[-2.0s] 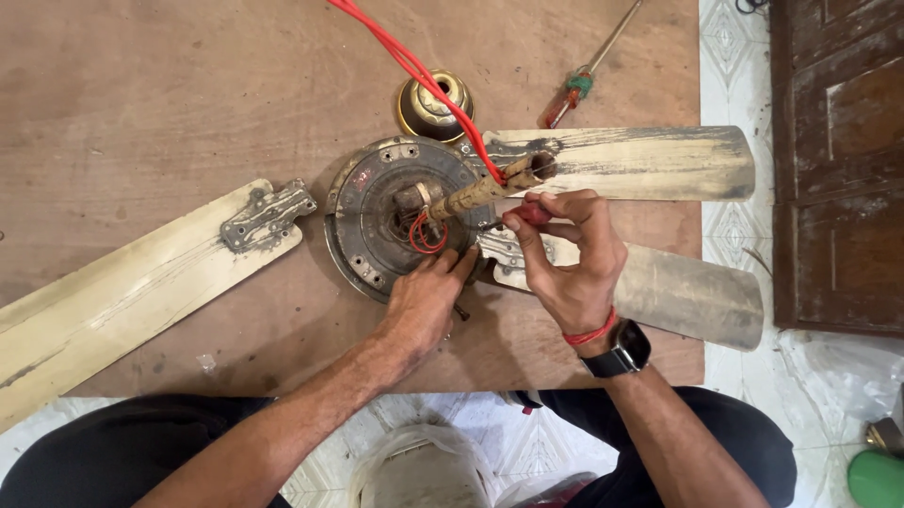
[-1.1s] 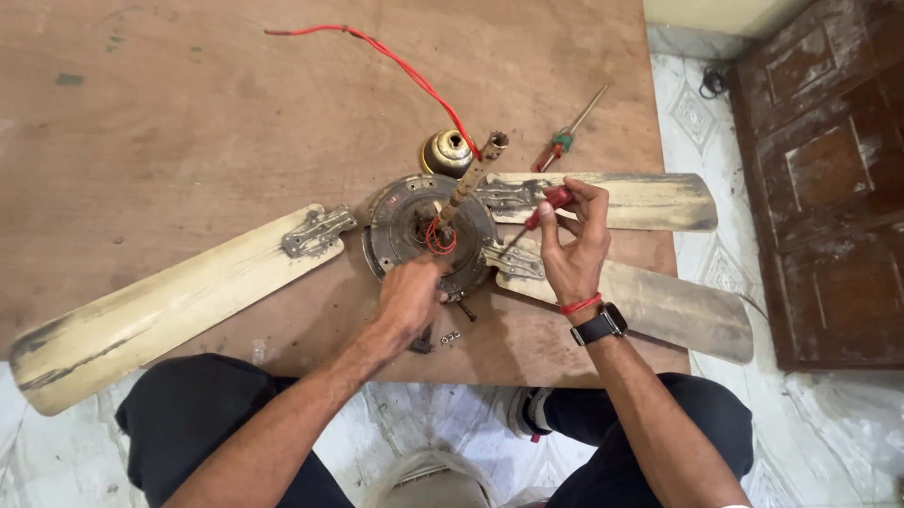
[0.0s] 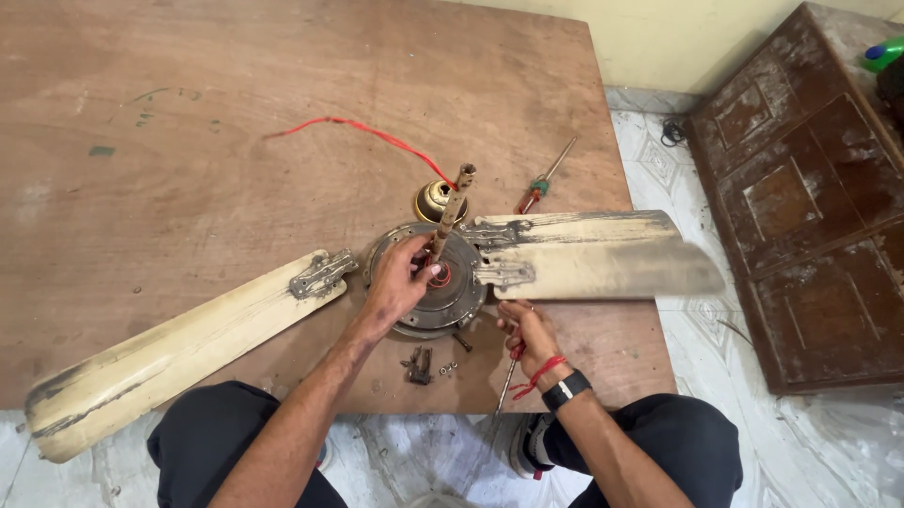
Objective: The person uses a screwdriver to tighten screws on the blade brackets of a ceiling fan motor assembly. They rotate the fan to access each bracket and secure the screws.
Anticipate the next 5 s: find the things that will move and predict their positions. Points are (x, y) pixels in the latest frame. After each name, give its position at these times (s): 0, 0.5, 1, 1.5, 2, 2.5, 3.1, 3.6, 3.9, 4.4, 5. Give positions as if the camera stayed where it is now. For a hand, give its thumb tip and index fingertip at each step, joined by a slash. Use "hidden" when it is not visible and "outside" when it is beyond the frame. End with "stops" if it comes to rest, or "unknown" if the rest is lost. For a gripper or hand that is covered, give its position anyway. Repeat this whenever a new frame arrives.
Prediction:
red-handled screwdriver: (513, 363) (517, 340) (516, 343) (515, 324) (526, 343) (518, 376) (506, 398) (500, 405) (499, 407) (498, 403) (480, 341)
cream fan blade: (186, 353) (186, 353) (186, 353) (186, 353) (190, 355) (186, 355) (203, 349) (196, 356) (203, 355) (194, 366) (209, 363)
left hand: (440, 269)/(435, 238) (441, 259)/(435, 239) (441, 264)/(437, 244) (423, 268)/(429, 245) (353, 302)/(321, 251) (331, 318)/(300, 263) (322, 317)/(301, 249) (328, 343)/(318, 263) (332, 342)/(324, 263) (340, 351)/(328, 275) (353, 363)/(322, 268)
right hand: (506, 304)/(504, 304) (506, 285)/(510, 273) (502, 287)/(505, 274) (511, 263)/(506, 270) (523, 280)/(522, 289) (516, 312)/(512, 323) (507, 327)/(499, 338) (509, 332)/(500, 336) (504, 332)/(496, 336) (499, 334)/(487, 337) (448, 336)/(451, 342)

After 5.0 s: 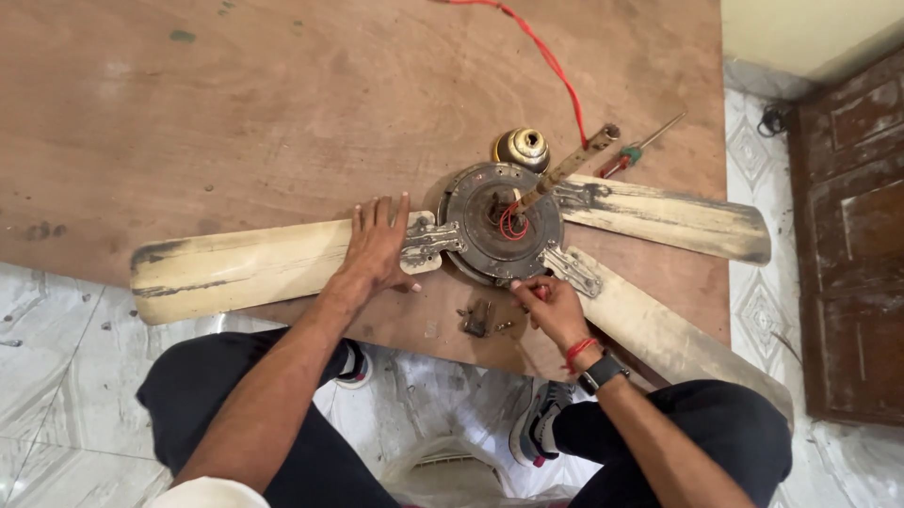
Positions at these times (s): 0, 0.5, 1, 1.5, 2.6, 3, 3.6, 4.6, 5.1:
red-handled screwdriver: (545, 299) (565, 333) (509, 274) (499, 257) (523, 265) (569, 244) (565, 250) (527, 275) (550, 286)
cream fan blade: (287, 262) (285, 263) (282, 257) (287, 240) (280, 250) (296, 238) (301, 234) (275, 240) (280, 244)
left hand: (414, 293)/(402, 193) (408, 308)/(400, 205) (404, 299)/(406, 199) (403, 294)/(417, 194) (413, 298)/(409, 192) (457, 277)/(463, 184) (455, 278)/(463, 193) (395, 284)/(381, 186) (383, 281)/(393, 191)
right hand: (515, 287)/(514, 294) (509, 329)/(506, 316) (494, 287)/(497, 277) (476, 260)/(477, 250) (506, 270)/(505, 261) (552, 248)/(548, 238) (563, 256)/(550, 246) (513, 279)/(515, 266) (488, 285)/(487, 257)

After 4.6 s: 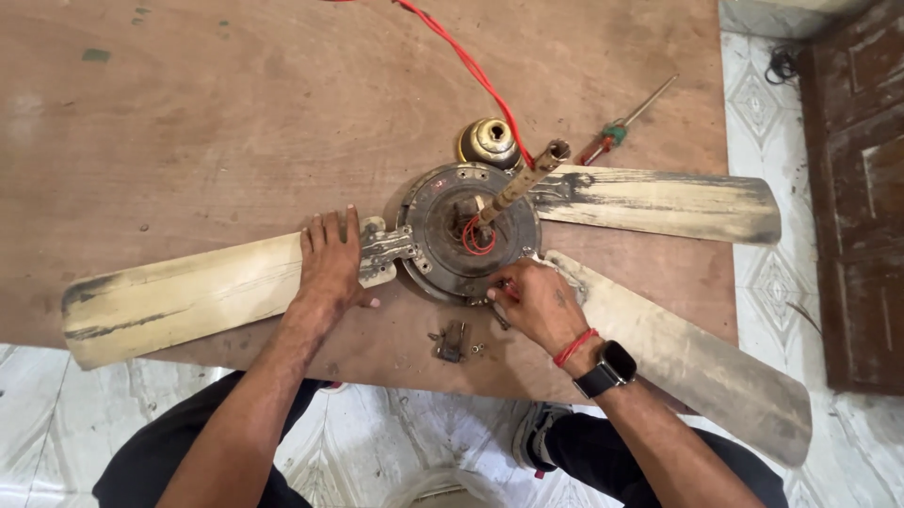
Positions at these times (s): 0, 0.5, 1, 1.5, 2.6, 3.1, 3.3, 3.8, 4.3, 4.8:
red-handled screwdriver: (510, 291) (537, 299) (534, 304) (470, 275) (458, 251) stops
cream fan blade: (229, 286) (236, 293) (233, 296) (238, 317) (248, 330) stops
left hand: (374, 308)/(348, 206) (361, 307)/(361, 210) (376, 314)/(371, 217) (362, 287)/(368, 222) (386, 304)/(379, 226) (386, 305)/(377, 224) (384, 306)/(379, 226) (387, 296)/(377, 220) (386, 305)/(380, 224) (386, 309)/(381, 224)
right hand: (494, 296)/(496, 281) (470, 303)/(467, 273) (466, 302)/(464, 271) (450, 267)/(445, 258) (434, 247)/(432, 237) (435, 250)/(434, 239) (435, 251)/(433, 240) stops

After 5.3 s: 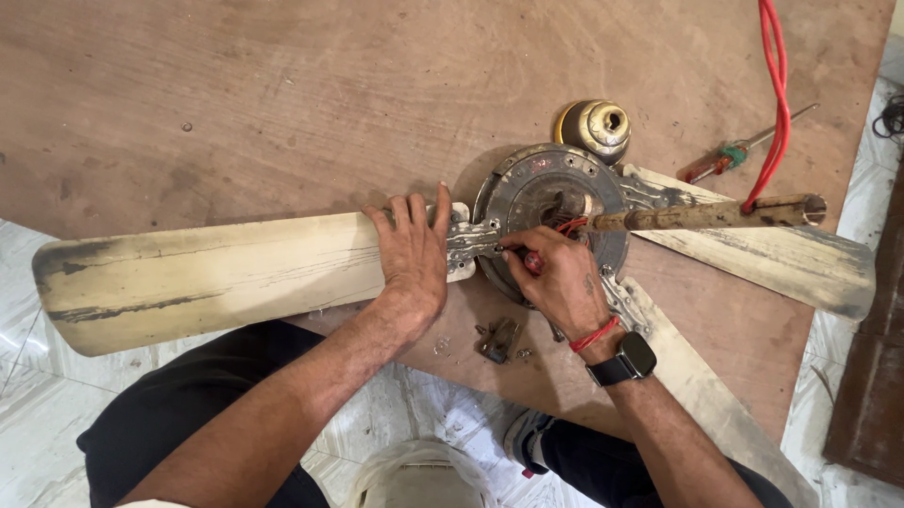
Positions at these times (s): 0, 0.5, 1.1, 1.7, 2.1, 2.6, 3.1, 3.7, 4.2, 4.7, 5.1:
red-handled screwdriver: (533, 261) (530, 262) (526, 264) (529, 263) (563, 247) (609, 238) (570, 247) (551, 250) (546, 250) (540, 254) (537, 261)
right hand: (508, 256)/(504, 238) (504, 258)/(500, 242) (502, 256)/(503, 244) (495, 258)/(507, 238) (535, 256)/(529, 228) (580, 256)/(608, 206) (579, 251)/(627, 228) (563, 259)/(599, 236) (555, 260)/(584, 240) (549, 263)/(569, 243) (547, 273)/(568, 252)

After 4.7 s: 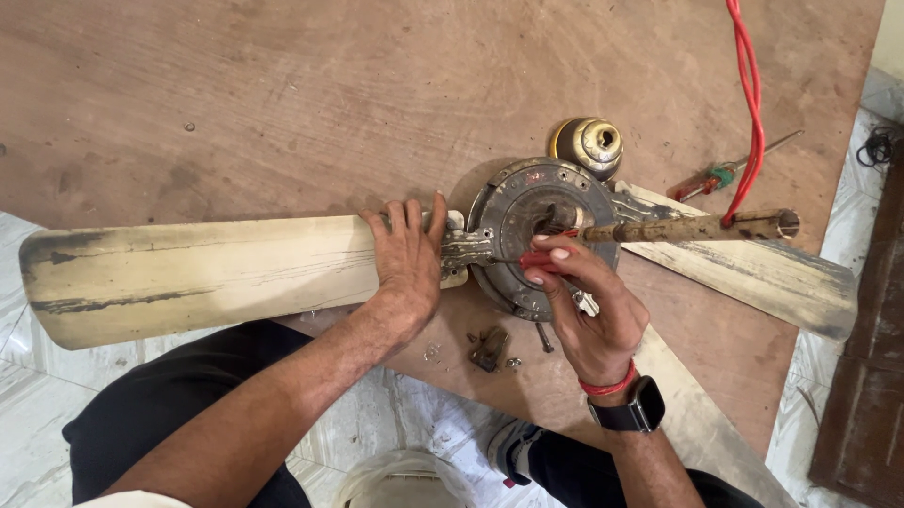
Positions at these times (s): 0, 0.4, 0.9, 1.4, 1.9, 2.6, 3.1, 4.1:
red-handled screwdriver: (531, 260) (527, 267) (529, 264) (529, 263) (535, 260) (538, 263) (536, 266) (577, 287)
right hand: (539, 269)/(558, 250) (538, 278)/(557, 258) (539, 281)/(571, 263) (548, 277)/(572, 264) (550, 275)/(579, 262) (555, 276)/(587, 262) (554, 275)/(590, 257) (556, 288)/(550, 258)

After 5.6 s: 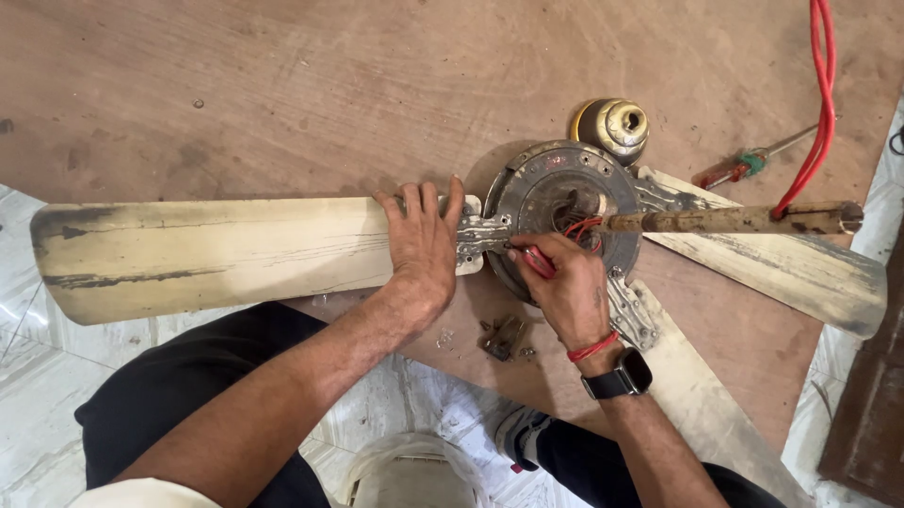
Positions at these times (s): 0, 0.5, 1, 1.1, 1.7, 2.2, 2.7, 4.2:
red-handled screwdriver: (538, 262) (533, 262) (532, 263) (532, 263) (531, 263) (543, 258) (579, 250) (549, 252)
right hand: (513, 256)/(517, 240) (509, 256)/(512, 240) (512, 256)/(512, 240) (512, 254)/(514, 242) (509, 257)/(513, 240) (515, 251)/(526, 228) (599, 254)/(637, 233) (560, 253)/(570, 245)

